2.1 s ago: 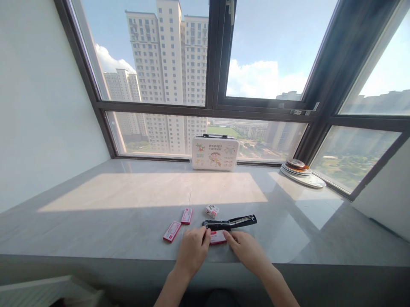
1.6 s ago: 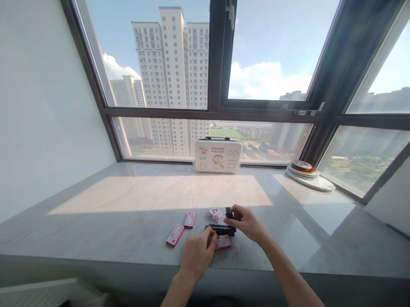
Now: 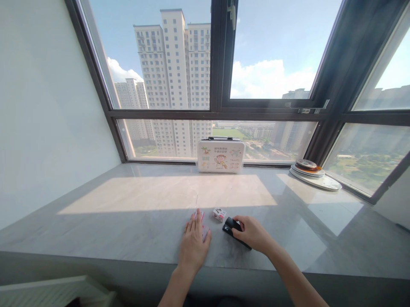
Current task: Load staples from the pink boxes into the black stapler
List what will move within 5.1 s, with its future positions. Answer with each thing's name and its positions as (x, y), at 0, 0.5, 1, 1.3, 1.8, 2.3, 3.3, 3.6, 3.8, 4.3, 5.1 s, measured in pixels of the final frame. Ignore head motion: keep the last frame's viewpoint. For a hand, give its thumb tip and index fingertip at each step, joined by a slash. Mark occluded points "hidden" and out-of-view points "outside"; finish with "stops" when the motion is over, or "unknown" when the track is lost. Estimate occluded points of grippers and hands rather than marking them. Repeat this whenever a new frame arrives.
black stapler: (236, 233) (233, 224) (205, 228) (186, 226) stops
pink staple box: (200, 217) (208, 216) (191, 214) (174, 213) stops
small white printed box: (219, 214) (221, 216) (199, 216) (181, 214) stops
left hand: (207, 230)/(202, 211) (222, 228)/(217, 211) (198, 226)/(199, 214) (178, 223)/(182, 213) (187, 231)/(191, 215) (219, 227)/(216, 214) (217, 227)/(216, 215) (220, 229)/(218, 214) stops
right hand: (234, 229)/(234, 228) (228, 216)/(231, 221) (205, 224)/(201, 229) (185, 222)/(180, 223) (219, 218)/(218, 212) (233, 230)/(230, 217) (234, 230)/(230, 218) (230, 229)/(229, 216) stops

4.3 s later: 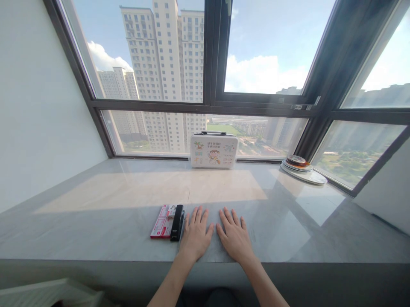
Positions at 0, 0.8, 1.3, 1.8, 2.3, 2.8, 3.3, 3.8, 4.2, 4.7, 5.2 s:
black stapler: (177, 223) (177, 223) (177, 223) (177, 223) (177, 223) (177, 223) (177, 223) (204, 224) (214, 218) stops
pink staple box: (167, 229) (167, 229) (167, 229) (167, 229) (167, 229) (167, 229) (167, 229) (167, 229) (167, 229) (170, 226) (215, 235)
left hand: (212, 225)/(210, 210) (212, 225)/(210, 211) (210, 225)/(210, 213) (210, 226)/(210, 213) (210, 226)/(210, 213) (210, 226)/(209, 213) (209, 247)/(216, 229) (206, 244)/(207, 233) (207, 238)/(206, 223) (178, 237)/(176, 223) (208, 242)/(210, 229)

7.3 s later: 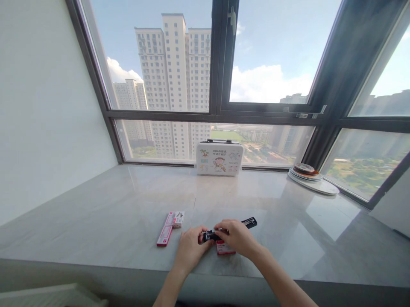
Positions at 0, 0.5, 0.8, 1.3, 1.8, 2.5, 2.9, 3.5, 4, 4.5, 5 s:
black stapler: (219, 233) (219, 233) (225, 233) (217, 232) (238, 231) (226, 238) stops
pink staple box: (225, 249) (225, 249) (225, 249) (225, 249) (226, 249) (215, 248) (218, 248) (219, 255) stops
pink staple box: (165, 235) (165, 235) (165, 235) (165, 235) (165, 235) (165, 235) (165, 235) (194, 249) (217, 244) (219, 248) (219, 248)
pink staple box: (170, 219) (170, 219) (170, 219) (170, 219) (170, 219) (170, 219) (170, 219) (170, 219) (170, 219) (170, 224) (207, 241)
left hand: (212, 241)/(210, 235) (212, 241)/(208, 236) (212, 241)/(209, 237) (212, 242)/(209, 239) (214, 255)/(229, 239) (219, 264)/(217, 236) (209, 244)/(209, 228) (192, 260)/(194, 245) (218, 258)/(219, 228) (167, 233)/(168, 225) (207, 253)/(206, 234)
right hand: (218, 232)/(214, 231) (216, 233)/(217, 236) (243, 231)/(242, 241) (216, 232)/(219, 229) (234, 227)/(237, 231) (228, 235)/(223, 234) (236, 230)/(231, 229) (231, 234)/(227, 234) (227, 238)/(225, 234) stops

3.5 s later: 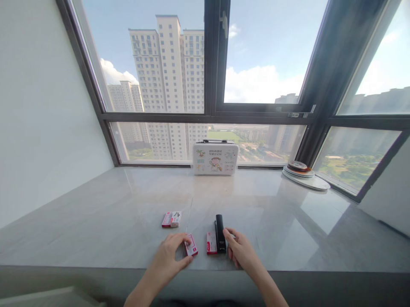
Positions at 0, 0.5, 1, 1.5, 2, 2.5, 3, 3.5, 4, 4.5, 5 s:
black stapler: (220, 234) (221, 232) (221, 232) (220, 232) (220, 232) (221, 232) (221, 233) (270, 227) (276, 228) stops
pink staple box: (211, 243) (211, 243) (211, 243) (211, 243) (211, 243) (211, 243) (214, 252) (263, 240) (269, 241) stops
pink staple box: (191, 245) (212, 239) (213, 241) (213, 241) (213, 241) (213, 241) (214, 248) (263, 237) (269, 238) stops
pink staple box: (167, 220) (167, 220) (167, 223) (203, 237) (212, 235) (213, 235) (213, 238) (264, 231) (270, 232) stops
small white printed box: (176, 218) (176, 218) (176, 218) (176, 218) (176, 218) (190, 219) (212, 221) (256, 217) (261, 218) stops
left hand: (189, 256)/(191, 241) (214, 252)/(214, 224) (164, 232)/(166, 224) (203, 248)/(202, 230) (218, 247)/(214, 221) (191, 216)/(186, 228) (211, 221)/(208, 234) (255, 218)/(252, 231) (237, 218)/(236, 222) (214, 234)/(213, 219) unknown
right hand: (226, 229)/(223, 230) (223, 233)/(221, 230) (223, 233)/(222, 230) (222, 233)/(220, 230) (225, 232)/(222, 229) (218, 253)/(223, 229) (219, 254)/(218, 240) (269, 247)/(265, 239) (294, 255)/(294, 249) (228, 234)/(228, 220) unknown

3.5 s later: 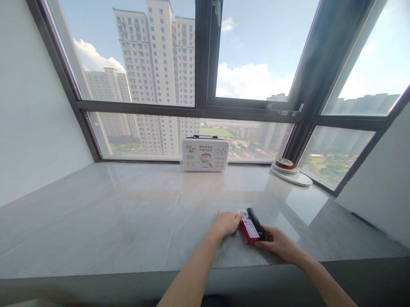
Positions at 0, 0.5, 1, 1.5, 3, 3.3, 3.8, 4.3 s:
left hand: (242, 215)/(239, 229) (225, 216)/(224, 220) (200, 234)/(200, 218) unknown
right hand: (255, 245)/(251, 236) (278, 251)/(278, 245) (214, 233)/(216, 218) unknown

